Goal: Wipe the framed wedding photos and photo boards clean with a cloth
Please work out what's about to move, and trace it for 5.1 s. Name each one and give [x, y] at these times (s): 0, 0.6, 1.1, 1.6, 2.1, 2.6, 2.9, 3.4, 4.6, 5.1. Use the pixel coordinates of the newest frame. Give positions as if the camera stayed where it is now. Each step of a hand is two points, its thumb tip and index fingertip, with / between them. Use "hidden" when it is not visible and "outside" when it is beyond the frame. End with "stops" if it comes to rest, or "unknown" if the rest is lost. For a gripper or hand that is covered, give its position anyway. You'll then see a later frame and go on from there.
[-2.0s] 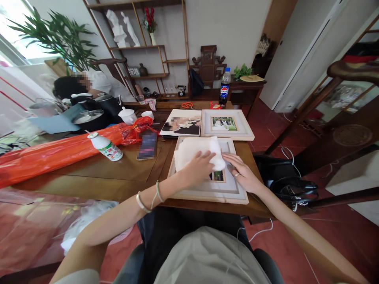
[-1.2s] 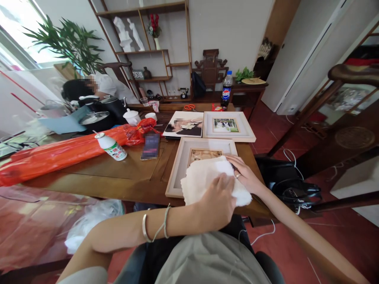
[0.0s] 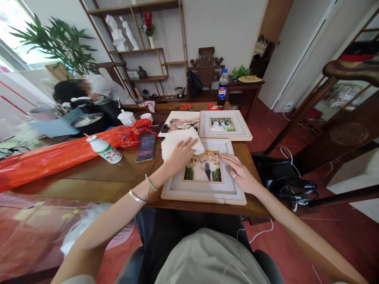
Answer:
white cleaning cloth: [181, 145] [201, 141] [173, 153] [177, 151] [175, 167] [177, 161] [176, 146] [178, 176] [181, 154] [192, 172]
left hand: [189, 152]/[193, 153] [208, 151]/[210, 153] [180, 165]/[184, 166] [189, 159]/[193, 157] [185, 185]/[190, 183] [191, 172]/[191, 171] [188, 155]/[189, 154] [191, 195]/[194, 192] [199, 167]/[197, 165] [206, 190]/[206, 189]

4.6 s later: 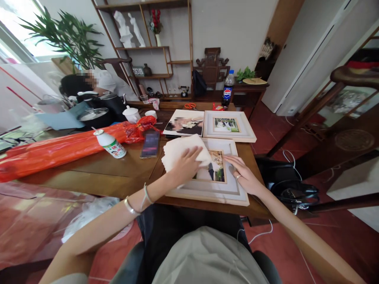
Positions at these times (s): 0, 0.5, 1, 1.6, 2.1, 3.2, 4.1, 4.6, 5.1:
white cleaning cloth: [185, 153] [195, 170] [198, 156] [211, 143] [196, 157] [201, 157] [208, 142] [178, 149] [178, 162]
left hand: [202, 166]/[200, 165] [209, 189]/[209, 189] [209, 172]/[209, 169] [212, 154]/[222, 156] [201, 174]/[210, 173] [215, 172]/[215, 172] [214, 152]/[216, 155] [184, 161]/[189, 162] [187, 174]/[193, 173]

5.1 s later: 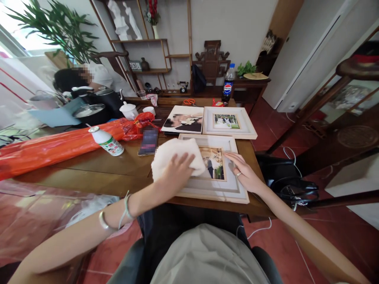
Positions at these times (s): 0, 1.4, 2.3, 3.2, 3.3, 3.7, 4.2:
white cleaning cloth: [177, 159] [213, 165] [172, 155] [160, 172] stops
white-framed wedding photo with warm tones: [207, 166] [206, 165] [205, 166] [242, 115] [240, 110] [231, 110] [230, 114]
left hand: [186, 171]/[192, 171] [226, 185]/[229, 181] [178, 168]/[186, 166] [212, 127]/[211, 134] [214, 123]/[209, 129] [209, 124]/[205, 128] [208, 127]/[203, 130]
right hand: [234, 167]/[223, 155] [237, 160]/[240, 144] [231, 179]/[236, 159] [271, 132]/[271, 124] [266, 124]/[265, 118] [252, 120]/[249, 114] [252, 125]/[249, 117]

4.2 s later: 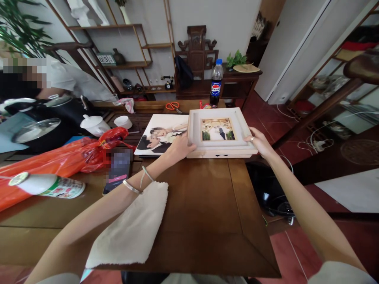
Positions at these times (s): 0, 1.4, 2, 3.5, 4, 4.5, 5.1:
white wedding portrait photo board: [164, 134] [164, 134] [164, 134] [165, 134] [168, 156] [175, 194] [214, 203]
left hand: [193, 145]/[188, 149] [181, 175]/[178, 178] [179, 175]/[178, 177] [143, 138]/[144, 137] unknown
right hand: [246, 138]/[242, 128] [217, 166]/[215, 168] [224, 168]/[218, 165] [219, 166]/[213, 164] [214, 167]/[211, 166] [224, 176]/[211, 181] [244, 203]/[243, 191]

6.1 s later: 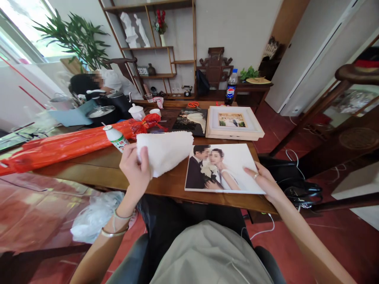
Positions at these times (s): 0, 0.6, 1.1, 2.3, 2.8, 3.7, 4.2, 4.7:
white cleaning cloth: [164, 151] [147, 130] [177, 160] [176, 154] [182, 145] [186, 151] [191, 175] [183, 145]
white wedding portrait photo board: [222, 167] [216, 167] [211, 166] stops
left hand: [146, 150]/[150, 156] [155, 154]/[151, 159] [187, 172]/[187, 174] [185, 160]/[188, 161] [192, 155]/[193, 154] [200, 166]/[199, 162] [195, 195]/[201, 192] [193, 155]/[196, 151]
right hand: [243, 168]/[243, 162] [238, 170]/[238, 164] [233, 170]/[239, 162] [231, 166]/[226, 156] [231, 167]/[226, 156] [229, 169]/[226, 157] [229, 167]/[225, 156] [227, 166]/[224, 155]

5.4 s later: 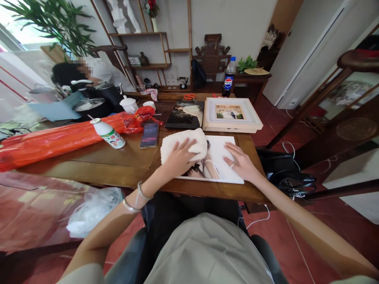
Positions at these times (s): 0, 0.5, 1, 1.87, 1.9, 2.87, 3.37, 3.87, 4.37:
white cleaning cloth: [184, 148] [189, 163] [184, 138] [197, 144] [200, 144] [208, 164] [213, 177] [182, 140] [193, 163]
left hand: [194, 159]/[198, 154] [200, 180]/[202, 178] [195, 149]/[197, 145] [210, 157]/[211, 154] [212, 159]/[212, 156] unknown

